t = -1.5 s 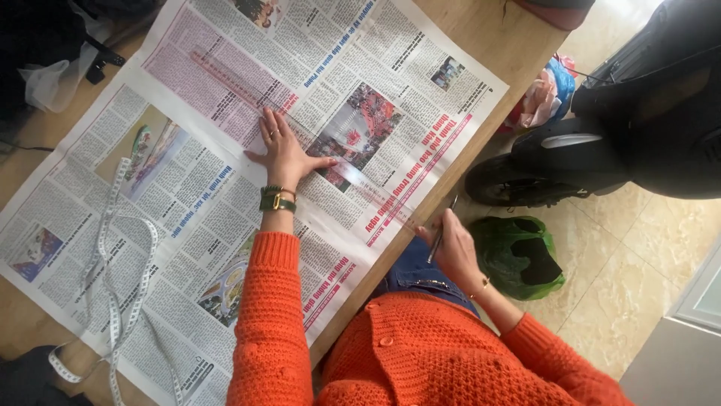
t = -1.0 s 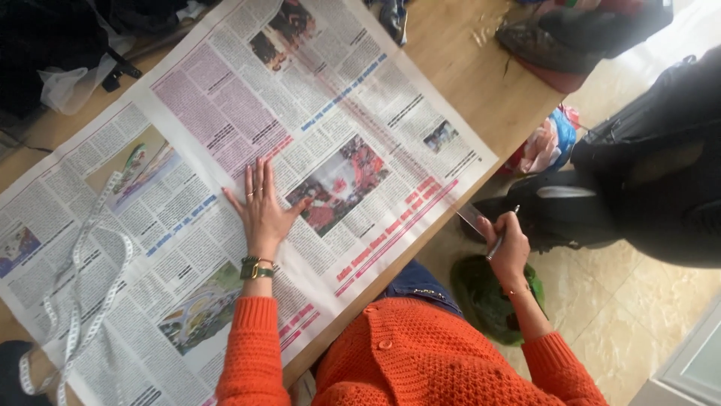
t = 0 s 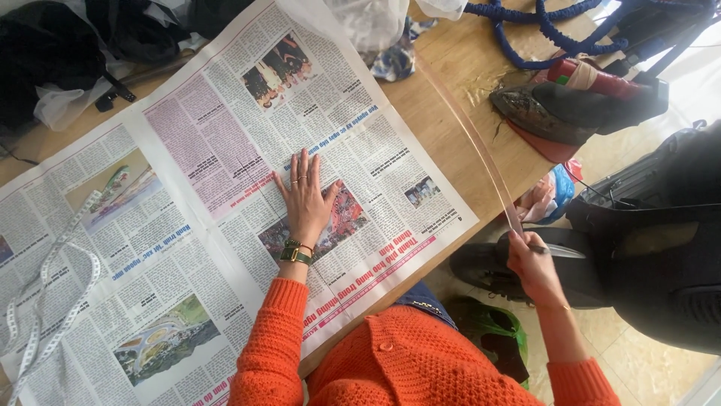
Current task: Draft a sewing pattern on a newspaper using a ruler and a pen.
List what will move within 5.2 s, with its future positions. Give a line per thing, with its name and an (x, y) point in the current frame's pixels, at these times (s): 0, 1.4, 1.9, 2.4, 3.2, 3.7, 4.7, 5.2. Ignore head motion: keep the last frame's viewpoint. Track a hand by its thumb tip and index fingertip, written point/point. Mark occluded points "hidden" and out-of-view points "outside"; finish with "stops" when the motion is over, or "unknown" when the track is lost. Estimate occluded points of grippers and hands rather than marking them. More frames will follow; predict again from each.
clear ruler with red markings: (479, 144) (380, 191) (388, 192) (384, 185) (384, 188) (383, 187) (390, 194) (388, 189)
black pen: (536, 248) (486, 292) (484, 286) (475, 281) (473, 280) (473, 277) stops
left hand: (339, 181)/(316, 152) (365, 162)/(343, 130) (368, 157)/(342, 128) (370, 153)/(341, 128) (370, 153)/(341, 127) (369, 156)/(341, 132) (382, 181)/(343, 127) (386, 180)/(342, 127)
right hand: (512, 233)/(527, 248) (462, 280)/(477, 288) (460, 274)/(474, 283) (451, 270)/(465, 275) (448, 272)/(463, 277) (450, 272)/(464, 272) (450, 270)/(460, 267) (450, 269)/(460, 267)

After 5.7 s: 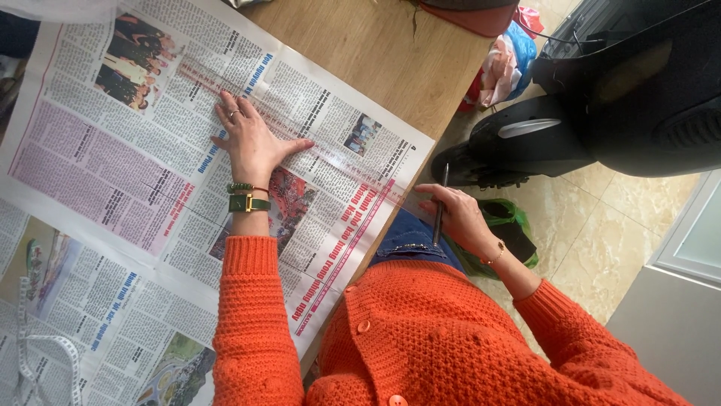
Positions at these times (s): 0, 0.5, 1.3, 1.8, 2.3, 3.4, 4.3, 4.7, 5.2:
clear ruler with red markings: (324, 151) (325, 151) (336, 158) (336, 159) (336, 160) (338, 157) (315, 128) (251, 187) (149, 356)
black pen: (440, 205) (440, 205) (430, 171) (314, 96) (259, 75) (391, 163) (444, 192) (415, 252) (330, 342)
left hand: (320, 145)/(239, 100) (318, 143)/(240, 99) (317, 147)/(245, 100) (319, 145)/(244, 102) (320, 147)/(248, 102) (317, 145)/(244, 101) (302, 251)/(255, 236) (302, 241)/(252, 229) outside/(248, 380)
right hand: (421, 205)/(418, 189) (422, 202)/(413, 190) (404, 168)/(404, 163) (311, 99)/(304, 88) (242, 79)/(253, 79) (380, 164)/(384, 166) (425, 188)/(419, 182) (396, 246)/(388, 244) (316, 339)/(306, 337)

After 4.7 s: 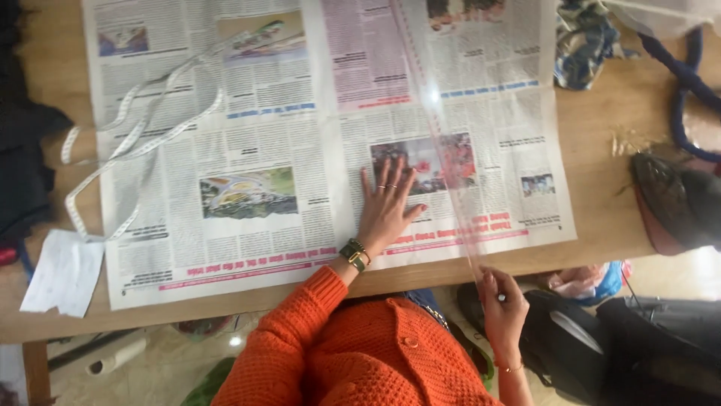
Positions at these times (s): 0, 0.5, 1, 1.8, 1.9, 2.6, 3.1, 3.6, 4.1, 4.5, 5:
clear ruler with red markings: (442, 141) (287, 159) (249, 165) (299, 164) (299, 162) (222, 157) (220, 156) (221, 156) (219, 155) (223, 164) (210, 169)
black pen: (500, 294) (387, 286) (307, 301) (323, 283) (323, 281) (268, 244) (279, 251) (283, 250) (282, 251) (295, 261) (292, 271)
white measuring tape: (141, 126) (141, 126) (141, 126) (144, 123) (140, 119) (93, 129) stops
left hand: (428, 206)/(415, 164) (319, 247)/(342, 242) (263, 228)/(275, 232) (180, 123)/(162, 105) (163, 118)/(142, 96) (231, 180)/(220, 141) (231, 190)/(227, 148) (231, 199)/(225, 152) (230, 202)/(228, 160) (228, 196)/(224, 152) (224, 191)/(212, 142)
right hand: (489, 277)/(483, 270) (378, 274)/(371, 266) (284, 299)/(302, 264) (308, 276)/(325, 251) (308, 275)/(326, 251) (226, 241)/(237, 209) (236, 256)/(242, 221) (239, 257)/(242, 222) (225, 274)/(241, 218) (238, 284)/(250, 232) (237, 298)/(243, 248)

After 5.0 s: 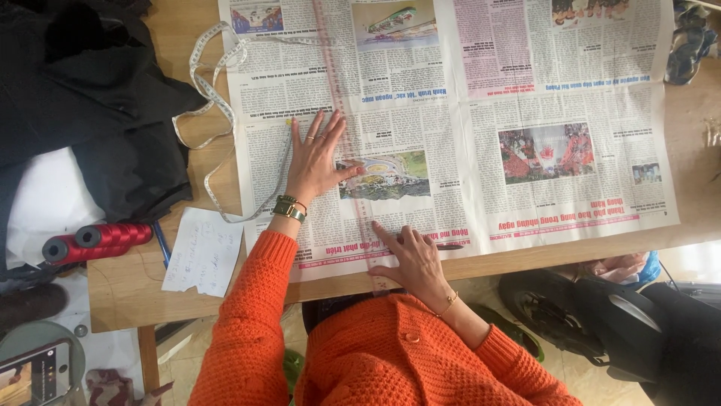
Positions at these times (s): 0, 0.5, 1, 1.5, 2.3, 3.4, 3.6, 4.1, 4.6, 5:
black pen: (428, 247) (430, 248) (432, 248) (440, 258) (441, 258) (440, 259) (440, 258) (441, 258) (441, 258) (422, 263)
left hand: (367, 168)/(346, 120) (367, 172)/(355, 125) (369, 171)/(354, 125) (366, 170)/(355, 123) (364, 170)/(354, 123) (369, 170)/(352, 125) (369, 170)/(352, 125) (369, 170)/(352, 125) (366, 193)/(353, 126) (364, 196)/(352, 127)
right hand: (370, 275)/(375, 226) (372, 278)/(377, 226) (371, 277)/(376, 225) (386, 280)/(391, 231) (388, 287)/(382, 247) (387, 288)/(383, 250) (387, 288)/(383, 250) (387, 287)/(383, 251) (401, 267)/(395, 240) (426, 256)/(414, 249)

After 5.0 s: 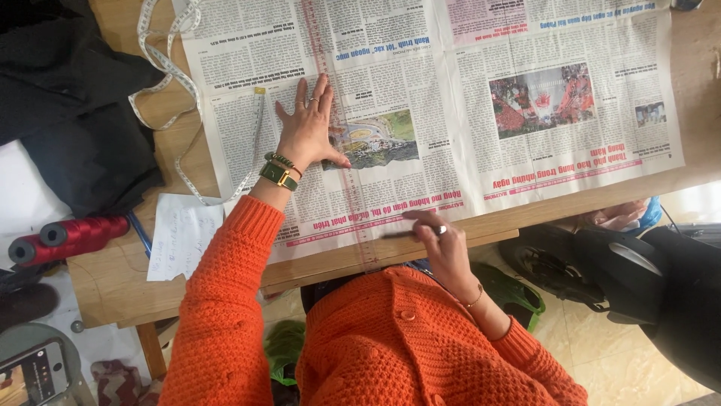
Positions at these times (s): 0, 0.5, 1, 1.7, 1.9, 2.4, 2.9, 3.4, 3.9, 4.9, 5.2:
clear ruler with red markings: (337, 118) (337, 118) (337, 116) (335, 113) (334, 111) (337, 112) (336, 113) (338, 117) (333, 118) (434, 170) (446, 207)
black pen: (413, 232) (399, 226) (399, 228) (367, 111) (346, 30) (384, 160) (397, 242) (410, 245) (441, 256) (561, 222) (569, 210)
left hand: (349, 167)/(329, 92) (352, 168)/(329, 83) (352, 168)/(328, 82) (349, 169)/(330, 92) (350, 169)/(330, 91) (353, 166)/(332, 90) (353, 165)/(331, 89) (351, 167)/(333, 89) (335, 146)/(351, 142) (507, 213)/(498, 191) (512, 227)/(493, 217)
right hand: (416, 225)/(404, 218) (398, 233)/(392, 225) (396, 238)/(396, 227) (363, 118)/(359, 114) (337, 28)/(337, 26) (366, 156)/(371, 163) (392, 242)/(393, 244) (406, 247)/(399, 244) (425, 246)/(415, 237) (536, 218)/(540, 205) (517, 221)/(521, 206)

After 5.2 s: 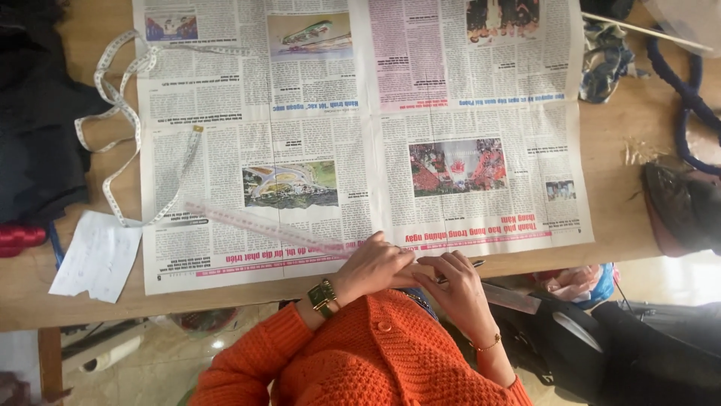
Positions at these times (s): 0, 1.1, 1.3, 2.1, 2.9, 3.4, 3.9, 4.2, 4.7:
clear ruler with red markings: (355, 255) (363, 217) (346, 220) (336, 222) (340, 211) (360, 182) (366, 175) (372, 173) (363, 174)
black pen: (460, 271) (503, 199) (497, 193) (475, 195) (482, 188) (510, 166) (527, 160) stops
left hand: (416, 282)/(402, 270) (344, 224)/(327, 211) (321, 226)/(303, 218) (259, 231)/(216, 227) (240, 233)/(195, 231) (232, 202)/(207, 199) (248, 184)/(227, 177) stops
right hand: (414, 276)/(419, 263) (436, 218)/(444, 203) (436, 210)/(447, 206) (425, 205)/(440, 203) (435, 196)/(450, 193) (454, 171)/(468, 168) (469, 159)/(484, 154) stops

